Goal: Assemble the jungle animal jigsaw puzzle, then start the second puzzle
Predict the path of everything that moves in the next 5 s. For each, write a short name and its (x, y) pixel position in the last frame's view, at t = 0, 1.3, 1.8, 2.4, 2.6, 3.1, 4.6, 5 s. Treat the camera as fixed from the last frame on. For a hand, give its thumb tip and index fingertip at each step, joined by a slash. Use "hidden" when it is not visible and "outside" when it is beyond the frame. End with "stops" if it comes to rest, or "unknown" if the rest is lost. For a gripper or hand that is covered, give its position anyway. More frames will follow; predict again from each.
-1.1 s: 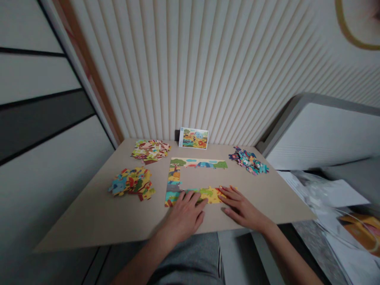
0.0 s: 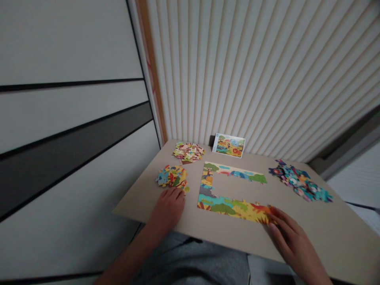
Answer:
green and brown tree puzzle piece: hidden (191, 193) (228, 192) (220, 206) (219, 206) (222, 208) (221, 205) (232, 187)
yellow and orange edge puzzle piece: (186, 190) (186, 190) (187, 197) (188, 206) (187, 204) (221, 183) (222, 177) (221, 179)
left hand: (184, 201)/(188, 196) (187, 201)/(190, 184) (216, 198)/(222, 181) (185, 218)/(192, 202) (183, 214)/(192, 201) (218, 189)/(222, 175) (218, 173)/(220, 169) (218, 173)/(219, 170)
right hand: (271, 229)/(267, 217) (227, 214)/(220, 203) (229, 193)/(229, 182) (224, 206)/(218, 197) (223, 205)/(217, 194) (225, 181)/(218, 177) (220, 216)/(215, 197) (234, 185)/(234, 182)

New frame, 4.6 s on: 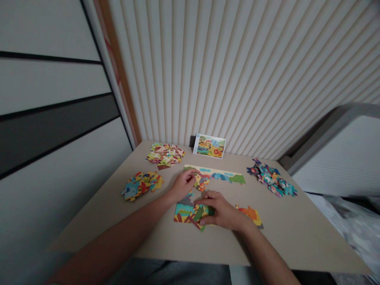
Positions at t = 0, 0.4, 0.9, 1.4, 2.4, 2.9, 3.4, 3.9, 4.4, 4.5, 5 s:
green and brown tree puzzle piece: (200, 216) (211, 196) (216, 180) (221, 176) (241, 188) (238, 188) (239, 187) stops
yellow and orange edge puzzle piece: (202, 182) (202, 184) (202, 183) (202, 184) (203, 185) (204, 185) (203, 185) (211, 192) (222, 194) (234, 193) (246, 197)
left hand: (198, 178)/(200, 173) (198, 178)/(200, 174) (200, 180)/(202, 175) (200, 180)/(202, 176) (200, 181)/(202, 176) (199, 181)/(202, 177) (200, 181)/(202, 177) (207, 186)/(208, 180) (208, 190)/(212, 186) (208, 197)/(214, 195) (210, 220)/(223, 223)
right hand: (200, 228)/(195, 206) (214, 192)/(214, 187) (222, 181)/(222, 178) (227, 178)/(227, 173) (246, 188)/(247, 186) (243, 188)/(241, 186) (244, 187)/(242, 186) (242, 184)/(237, 183) (227, 196)/(225, 193) (237, 193)/(235, 192) (252, 199)/(251, 199)

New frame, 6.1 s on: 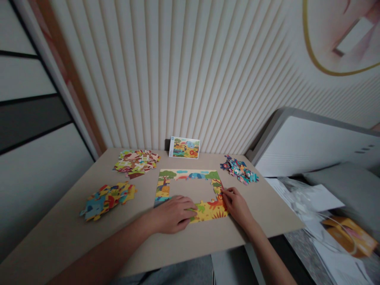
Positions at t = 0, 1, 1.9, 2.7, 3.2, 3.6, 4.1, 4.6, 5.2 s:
blue elephant puzzle piece: (93, 207) (93, 207) (93, 207) (93, 207) (93, 207) (93, 207) (93, 207) (93, 207) (101, 204)
left hand: (188, 220)/(199, 220) (189, 226)/(197, 221) (189, 226)/(198, 220) (226, 218)/(225, 203) (226, 217)/(226, 201) (194, 222)/(194, 197) (166, 219)/(165, 187) (151, 211)/(153, 199) (100, 213)/(101, 196)
right hand: (225, 195)/(220, 191) (223, 194)/(222, 193) (223, 195)/(223, 194) (227, 200)/(223, 195) (228, 201)/(222, 196) (223, 199)/(219, 185) (218, 201)/(214, 187) (221, 199)/(217, 188) (221, 197)/(218, 189)

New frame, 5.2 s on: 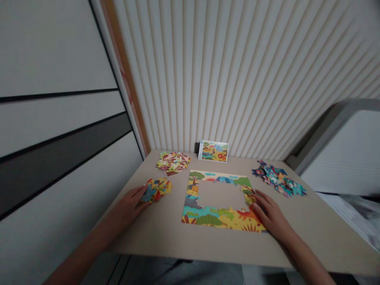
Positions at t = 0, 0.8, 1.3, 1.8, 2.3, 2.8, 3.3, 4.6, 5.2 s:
blue elephant puzzle piece: (148, 193) (209, 194) (224, 185) (222, 184) (222, 185) (223, 186) (222, 190) (218, 194) (185, 213)
left hand: (147, 200)/(148, 187) (209, 194)/(211, 182) (202, 193)/(206, 192) (203, 194)/(207, 194) (203, 194)/(207, 195) (203, 195)/(206, 195) (203, 195)/(206, 195) (205, 197)/(209, 192) (187, 226)/(191, 201)
right hand: (254, 206)/(250, 196) (213, 194)/(209, 186) (230, 186)/(228, 182) (225, 190)/(223, 183) (225, 191)/(222, 184) (227, 192)/(223, 185) (229, 193)/(222, 190) (224, 201)/(218, 190) (209, 218)/(200, 206)

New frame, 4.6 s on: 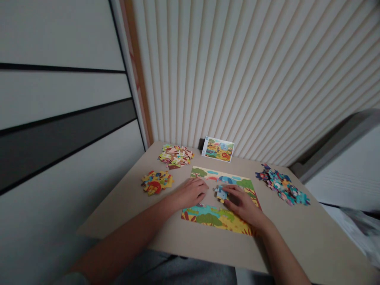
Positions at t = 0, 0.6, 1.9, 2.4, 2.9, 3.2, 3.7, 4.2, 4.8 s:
blue elephant puzzle piece: (221, 194) (186, 210) (165, 204) stops
red and yellow lion puzzle piece: (154, 188) (154, 188) (231, 204) (245, 210) (245, 210) (247, 211) (249, 212) (246, 211) (243, 209)
left hand: (206, 195)/(211, 190) (186, 223)/(192, 198) (232, 212)/(232, 197) (246, 212)/(243, 204) (238, 209)/(245, 209) (244, 215)/(246, 212) (244, 217)/(248, 214) (243, 218)/(245, 215) (151, 192)/(150, 181)
right hand: (226, 201)/(221, 190) (209, 218)/(201, 205) (266, 182)/(262, 180) (263, 182)/(258, 180) (263, 182)/(258, 180) (263, 182)/(258, 180) (262, 182)/(257, 180) (259, 182)/(255, 180) (256, 183)/(253, 181)

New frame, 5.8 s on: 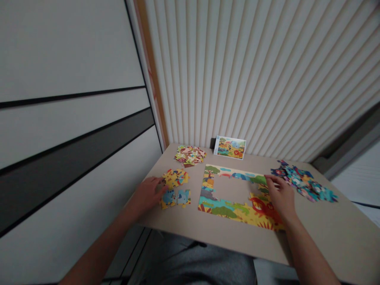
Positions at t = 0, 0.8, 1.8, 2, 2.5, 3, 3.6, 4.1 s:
yellow animal puzzle piece: (170, 181) (171, 178) (244, 194) (249, 197) (247, 193) (244, 196) (242, 198) (243, 199)
left hand: (167, 187)/(166, 183) (171, 182)/(168, 175) (249, 188)/(245, 184) (251, 191)/(249, 187) (247, 190)/(246, 186) (238, 195)/(243, 189) (238, 194)/(240, 197) (238, 198)/(238, 201)

